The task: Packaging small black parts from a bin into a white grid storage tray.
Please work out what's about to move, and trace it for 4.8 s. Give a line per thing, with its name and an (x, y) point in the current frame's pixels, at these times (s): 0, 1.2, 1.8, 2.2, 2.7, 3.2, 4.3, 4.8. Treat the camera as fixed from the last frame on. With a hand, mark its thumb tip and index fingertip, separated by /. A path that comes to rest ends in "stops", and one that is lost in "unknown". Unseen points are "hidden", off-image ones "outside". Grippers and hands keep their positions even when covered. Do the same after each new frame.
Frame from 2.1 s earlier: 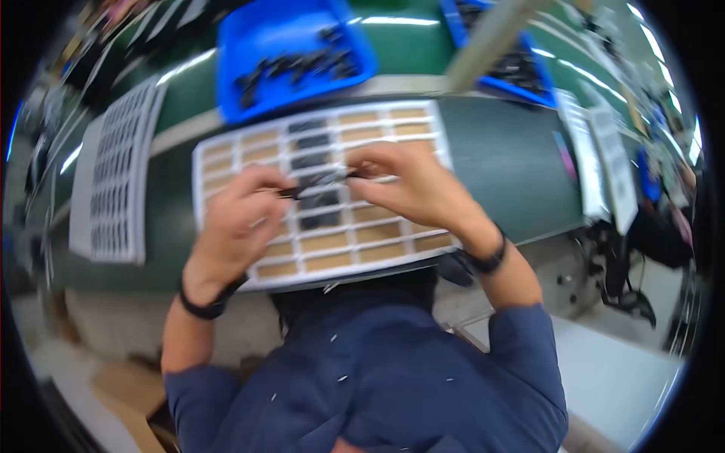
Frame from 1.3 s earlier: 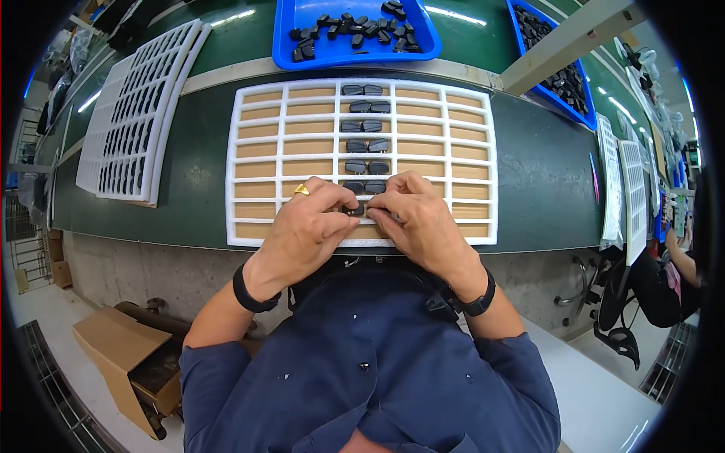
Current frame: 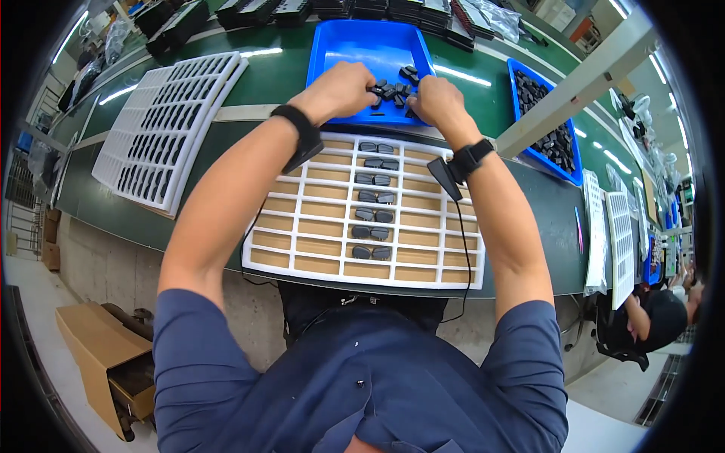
left hand: (375, 99)/(359, 94) (347, 267)/(345, 273) (357, 273)/(356, 273) (360, 274)/(356, 274) (366, 285)/(356, 289) (368, 285)/(351, 297) (383, 267)/(363, 260) (386, 244)/(367, 231)
right hand: (415, 97)/(421, 96) (389, 275)/(388, 262) (382, 275)/(381, 268) (384, 277)/(382, 270) (513, 248)/(516, 239) (523, 254)/(519, 250) (509, 253)/(507, 255) (508, 254)/(505, 256)

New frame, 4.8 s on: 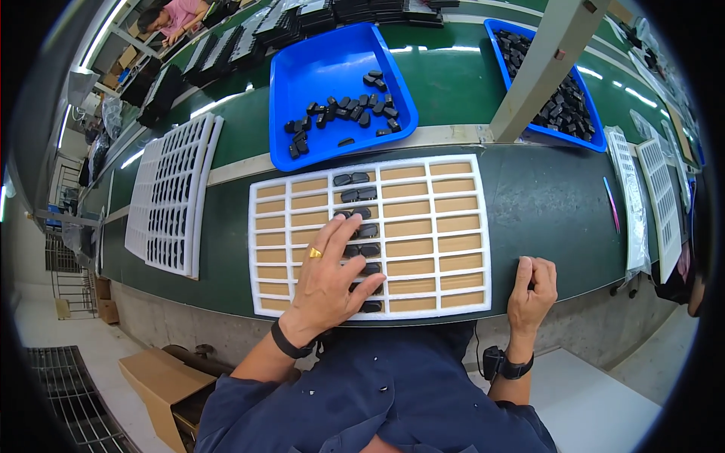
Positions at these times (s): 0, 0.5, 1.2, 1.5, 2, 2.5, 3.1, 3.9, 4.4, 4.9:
small black plastic part: hidden hidden hidden hidden hidden hidden hidden (345, 127) (385, 169) (392, 165)
small black plastic part: hidden hidden hidden hidden hidden hidden hidden (397, 126) (410, 165) (408, 166)
left hand: (380, 280)/(359, 269) (379, 260)/(356, 245) (233, 194)/(237, 200) (233, 194)/(236, 210) (235, 194)/(240, 208) (234, 196)/(237, 208) (308, 140)/(302, 139) (350, 139)/(344, 126) (390, 176)/(383, 169) (394, 171)/(387, 168)
right hand: (526, 260)/(525, 262) (526, 260)/(526, 262) (516, 224)/(517, 225) (390, 122)/(405, 121) (367, 117)/(380, 109) (377, 113)/(377, 107) (409, 111)/(409, 103) (403, 131)/(405, 122) (414, 168)/(417, 157) (413, 167)/(416, 160)

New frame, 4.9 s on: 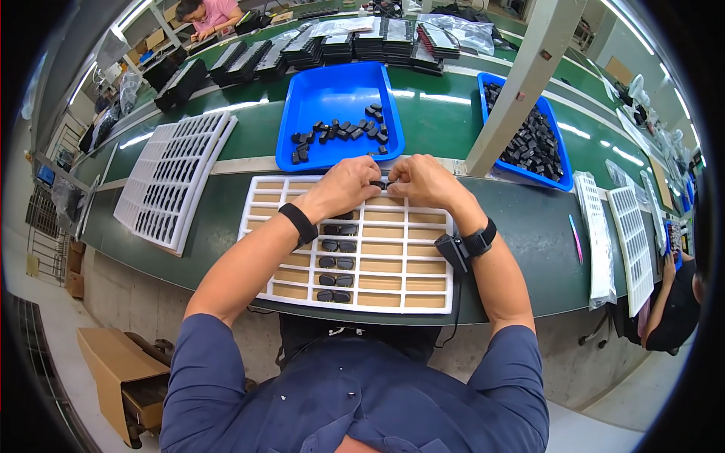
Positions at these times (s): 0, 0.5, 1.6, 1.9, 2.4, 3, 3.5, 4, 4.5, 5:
small black plastic part: hidden hidden (375, 165) (383, 201) (382, 204) (383, 204) (384, 205) hidden hidden hidden
small black plastic part: hidden hidden (392, 177) (393, 202) (392, 205) (392, 204) (392, 205) hidden hidden hidden
left hand: (377, 189)/(372, 186) (338, 149)/(333, 149) (372, 173)/(371, 171) (373, 205)/(371, 205) (373, 205)/(371, 207) (374, 207)/(373, 209) (377, 206)/(375, 211) (319, 137)/(319, 135) (300, 154)/(305, 129) (310, 140)/(309, 130)
right hand: (394, 187)/(397, 183) (387, 154)/(391, 153) (400, 183)/(405, 182) (400, 203)/(405, 199) (396, 210)/(399, 205) (396, 206)/(394, 199) (395, 201)/(396, 197) (382, 136)/(383, 139) (356, 138)/(355, 134) (408, 203)/(408, 190)

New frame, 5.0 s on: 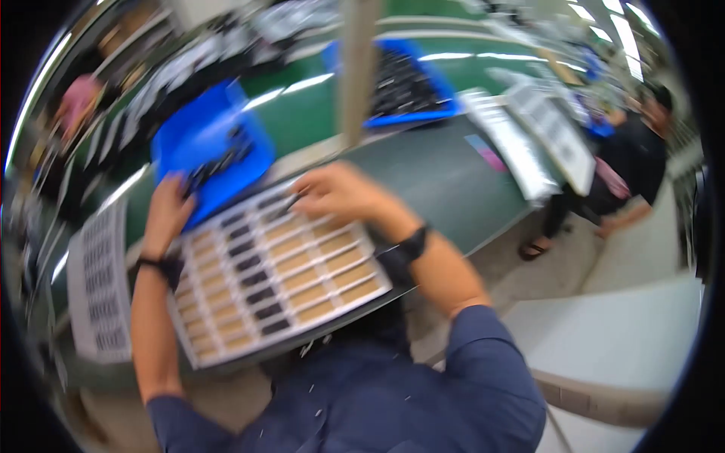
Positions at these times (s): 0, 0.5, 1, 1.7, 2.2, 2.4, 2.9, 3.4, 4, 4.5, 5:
small black plastic part: (185, 190) (227, 210) (279, 233) stops
small black plastic part: (294, 200) (296, 228) (290, 229) (291, 232) (288, 233) (294, 229) stops
small black plastic part: hidden hidden hidden hidden hidden hidden (214, 198) (257, 221) (288, 247) stops
small black plastic part: hidden hidden hidden hidden hidden hidden hidden (221, 169) (296, 245) stops
left hand: (191, 196)/(187, 187) (282, 242)/(278, 243) (273, 244)/(272, 246) (272, 245)/(275, 244) (264, 244)/(268, 246) (204, 211)/(205, 209) (206, 204)/(208, 198) (245, 238)/(245, 238) (274, 265)/(277, 265) (235, 229)/(236, 230) (223, 178)/(222, 175)
right hand: (299, 211)/(295, 198) (292, 238)/(300, 229) (294, 233)/(292, 221) (296, 233)/(297, 227) (295, 232)/(299, 229) (271, 205)/(276, 203) (241, 165)/(239, 161) (227, 176)/(226, 167) (308, 249)/(299, 244) (270, 203)/(272, 202) (247, 159)/(250, 153)

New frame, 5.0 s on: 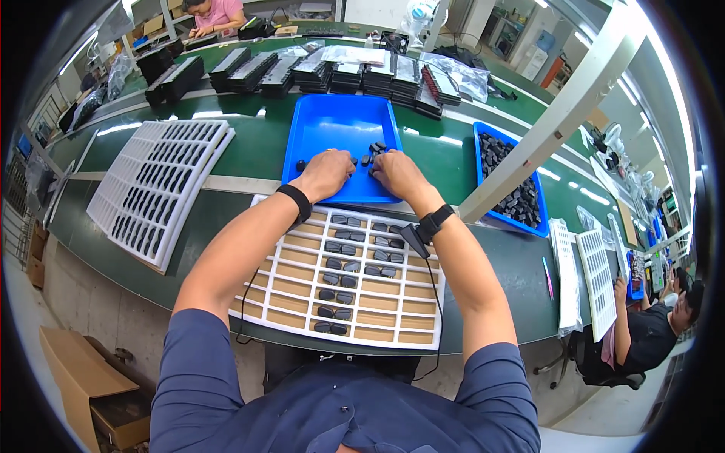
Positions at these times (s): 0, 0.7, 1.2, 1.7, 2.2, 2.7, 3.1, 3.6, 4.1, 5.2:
small black plastic part: (352, 162) (349, 169) (379, 268) (377, 284) (379, 283) (380, 282) (379, 284) (381, 282) hidden (371, 284)
small black plastic part: hidden hidden (422, 272) (386, 286) (388, 280) (389, 282) (387, 284) (388, 282) hidden (387, 286)
left hand: (345, 174)/(345, 171) (344, 173)/(351, 166) (365, 273)/(360, 271) (362, 292)/(363, 293) (373, 296)/(377, 294) (366, 292)/(369, 291) (366, 289)/(370, 288) (370, 287)/(375, 288) (370, 291)/(374, 291) (337, 168)/(342, 163)
right hand: (375, 172)/(379, 169) (371, 173)/(371, 175) (418, 276)/(420, 267) (386, 291)/(389, 286) (392, 289)/(398, 283) (389, 287)/(396, 282) (387, 289)/(394, 283) (387, 288)/(397, 284) (390, 290)/(400, 287) (357, 163)/(365, 161)

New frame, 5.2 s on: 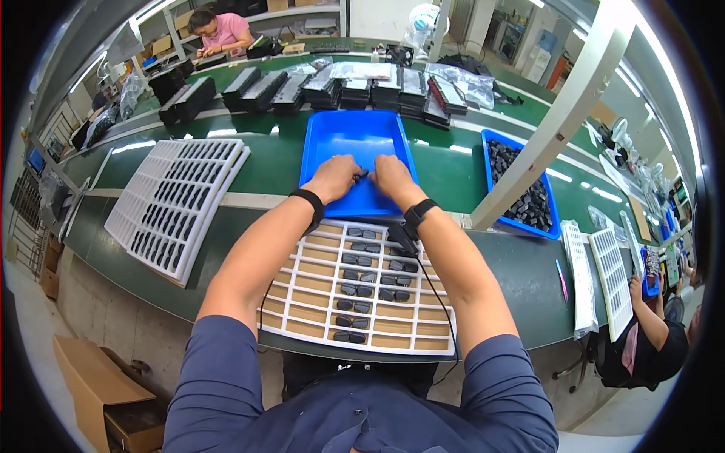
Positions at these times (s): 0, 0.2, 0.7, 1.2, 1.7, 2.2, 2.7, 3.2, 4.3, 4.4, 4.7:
small black plastic part: (358, 176) (364, 167) (390, 308) stops
small black plastic part: (373, 177) (380, 204) (406, 313) (402, 306) stops
small black plastic part: hidden hidden hidden hidden hidden (338, 180) (388, 322) (391, 319) (384, 322) stops
small black plastic part: hidden hidden hidden hidden hidden (366, 167) (402, 321) stops
small black plastic part: hidden hidden hidden hidden hidden hidden hidden hidden (350, 178) (359, 182) (375, 293)
small black plastic part: hidden hidden hidden hidden hidden hidden hidden hidden (372, 167) (381, 169) (423, 282)
left hand: (351, 179)/(356, 174) (352, 175)/(357, 173) (373, 316)/(371, 317) (375, 312)/(375, 312) (326, 188)/(324, 185) (334, 190)/(337, 178) (377, 331)/(378, 328) (373, 327)/(379, 327) (348, 185)/(346, 181) (353, 189)/(351, 183) (362, 302)/(358, 305)
right hand: (371, 174)/(378, 171) (376, 166)/(379, 164) (409, 319)/(408, 310) (405, 312)/(403, 306) (375, 186)/(379, 183) (364, 172)/(365, 165) (412, 328)/(411, 318) (408, 328)/(404, 322) (377, 171)/(379, 169) (381, 171)/(384, 170) (427, 282)/(425, 278)

